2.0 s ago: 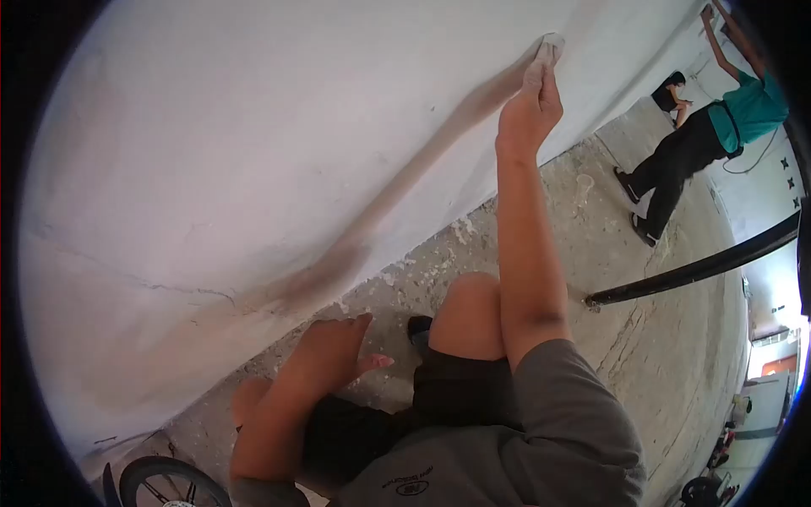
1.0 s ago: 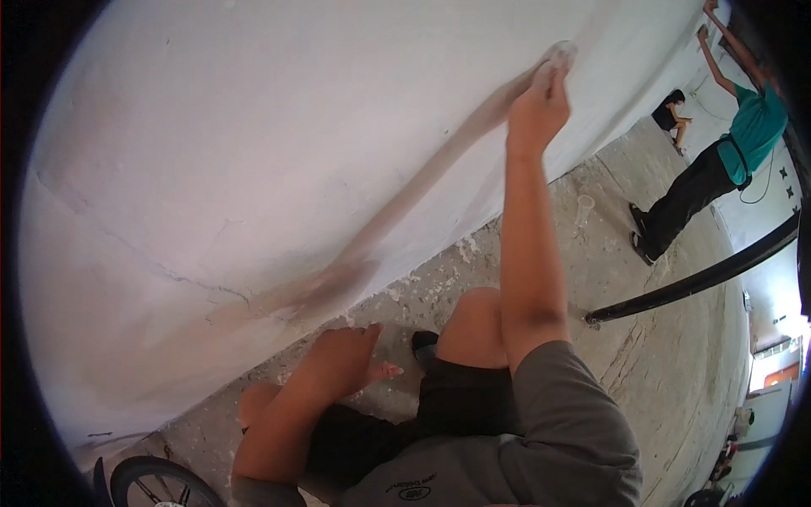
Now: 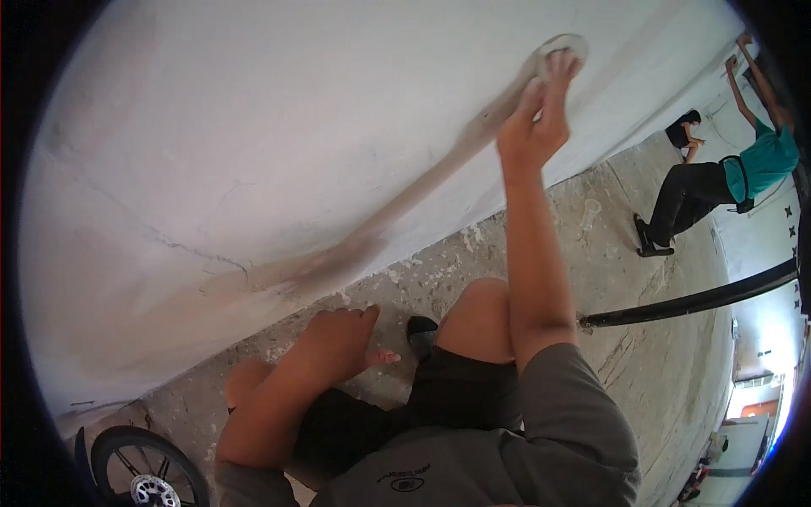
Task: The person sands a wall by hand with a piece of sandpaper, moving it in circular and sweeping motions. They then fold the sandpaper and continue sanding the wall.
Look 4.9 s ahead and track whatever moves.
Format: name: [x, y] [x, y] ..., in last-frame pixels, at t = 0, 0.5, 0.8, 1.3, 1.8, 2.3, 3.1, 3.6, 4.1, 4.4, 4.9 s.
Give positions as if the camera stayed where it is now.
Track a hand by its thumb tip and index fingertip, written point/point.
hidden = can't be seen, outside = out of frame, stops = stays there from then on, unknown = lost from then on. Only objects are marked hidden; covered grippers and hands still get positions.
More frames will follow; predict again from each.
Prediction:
round gray sandpaper disc: [560, 58] [543, 59] [546, 56] [528, 56] [527, 60] [438, 80] [485, 49] [491, 53] [477, 56] [467, 72] [590, 47]
right hand: [533, 79]/[554, 53] [512, 85]/[527, 56] [518, 81]/[530, 52] [503, 87]/[515, 53] [500, 93]/[518, 60] [428, 122]/[421, 90] [436, 105]/[437, 60] [462, 92]/[477, 50] [451, 97]/[451, 57] [439, 113]/[449, 70] [566, 61]/[576, 38]

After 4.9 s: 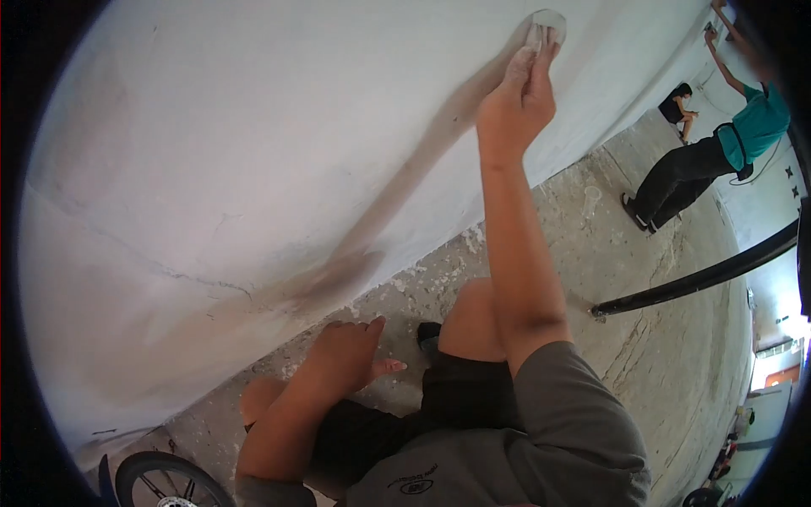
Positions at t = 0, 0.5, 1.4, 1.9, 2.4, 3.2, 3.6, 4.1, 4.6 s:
round gray sandpaper disc: [546, 30] [433, 59] outside [431, 31] outside [518, 31] [478, 53] [539, 124] [544, 110]
right hand: [523, 49]/[532, 24] [415, 107]/[406, 63] [481, 4]/outside [393, 86]/[398, 40] [457, 40]/outside [494, 64]/[503, 29] [462, 87]/[479, 50] [538, 117]/[543, 106] [544, 106]/[550, 96]

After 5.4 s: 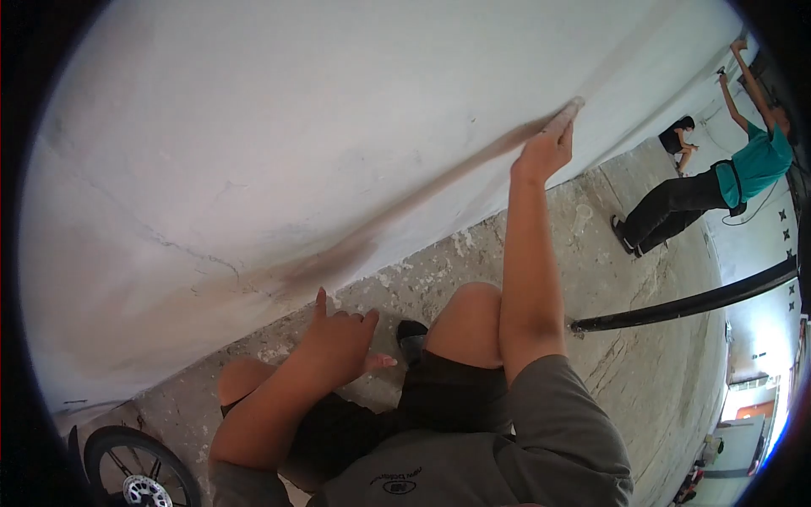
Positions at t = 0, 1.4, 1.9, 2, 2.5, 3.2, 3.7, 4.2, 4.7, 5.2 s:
round gray sandpaper disc: [568, 112] [330, 190] [321, 314] [317, 317] [296, 333] [320, 344] [294, 309] [289, 211] stops
left hand: [391, 365]/[367, 315] [388, 388]/[366, 348] [382, 412]/[359, 380] [386, 418]/[361, 385] [419, 444]/[406, 408] [415, 418]/[405, 379] [401, 424]/[391, 390] [392, 420]/[382, 385] [385, 413]/[372, 367] [380, 408]/[368, 358]
right hand: [570, 111]/[569, 106] [343, 211]/[319, 189] [342, 319]/[330, 312] [326, 319]/[318, 310] [283, 308]/[281, 312] [310, 343]/[297, 339] [318, 324]/[294, 333] [304, 231]/[261, 227] [290, 233]/[258, 237] [291, 248]/[259, 253]

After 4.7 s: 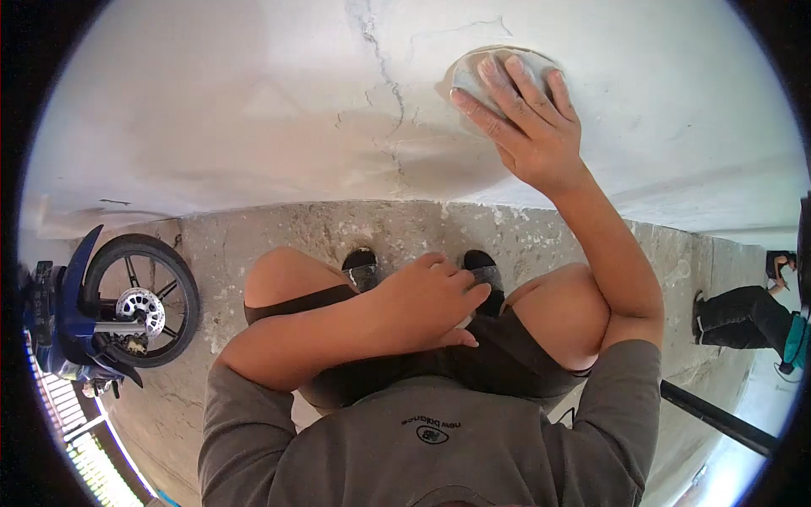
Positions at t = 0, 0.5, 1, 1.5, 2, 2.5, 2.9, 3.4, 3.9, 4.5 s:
round gray sandpaper disc: [504, 90] [505, 89] [508, 90] [504, 90] [507, 90] [511, 90] [513, 95] [506, 91] [521, 78] [597, 26]
left hand: [465, 342]/[481, 289] [467, 334]/[484, 278] [469, 337]/[488, 284] [467, 334]/[488, 283] [464, 335]/[487, 282] [470, 334]/[482, 284] [470, 337]/[485, 281] [467, 336]/[486, 281] [516, 435]/[565, 387] unknown
right hand: [489, 113]/[455, 97] [486, 126]/[454, 110] [484, 131]/[460, 114] [484, 126]/[465, 106] [495, 124]/[472, 114] [487, 131]/[473, 114] [489, 131]/[479, 117] [489, 127]/[477, 106] [528, 104]/[492, 78] [591, 51]/[588, 3]

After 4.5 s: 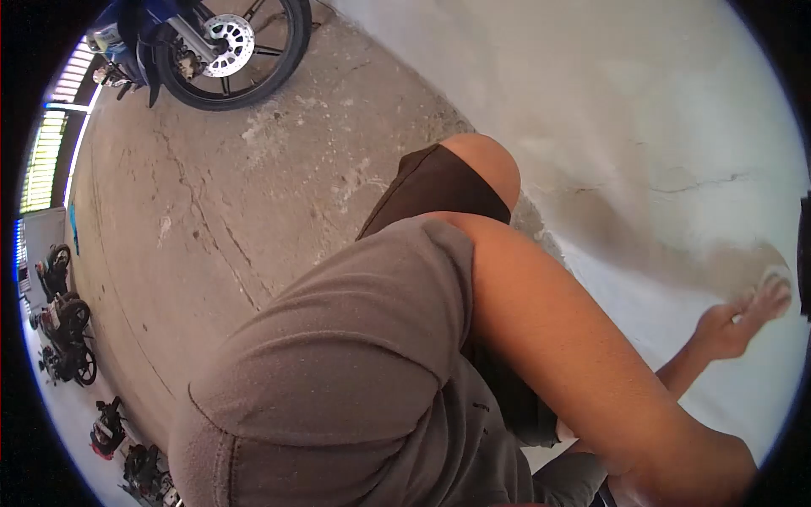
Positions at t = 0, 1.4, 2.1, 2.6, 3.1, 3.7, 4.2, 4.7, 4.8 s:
round gray sandpaper disc: [773, 292] hidden hidden hidden hidden [727, 292] [738, 304] [766, 329] [765, 331]

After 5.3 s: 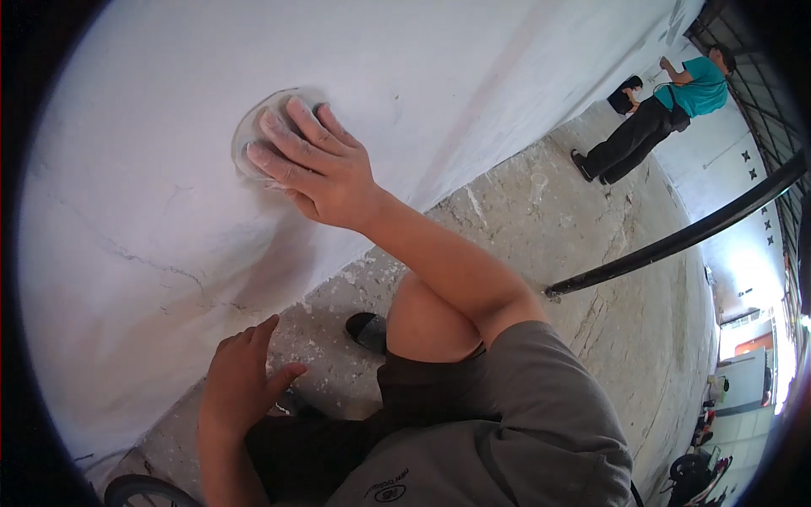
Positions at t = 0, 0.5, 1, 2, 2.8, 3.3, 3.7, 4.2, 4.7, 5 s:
round gray sandpaper disc: [281, 136] [269, 130] [312, 106] [337, 76] [279, 115] [332, 61] [314, 95] [294, 111] [316, 69] [299, 86]
right hand: [278, 175]/[254, 149] [260, 177]/[238, 152] [304, 143]/[288, 111] [316, 122]/[306, 79] [291, 146]/[263, 104] [299, 122]/[297, 84] [303, 144]/[288, 103] [286, 153]/[271, 114] [299, 130]/[278, 91] [285, 139]/[261, 107]

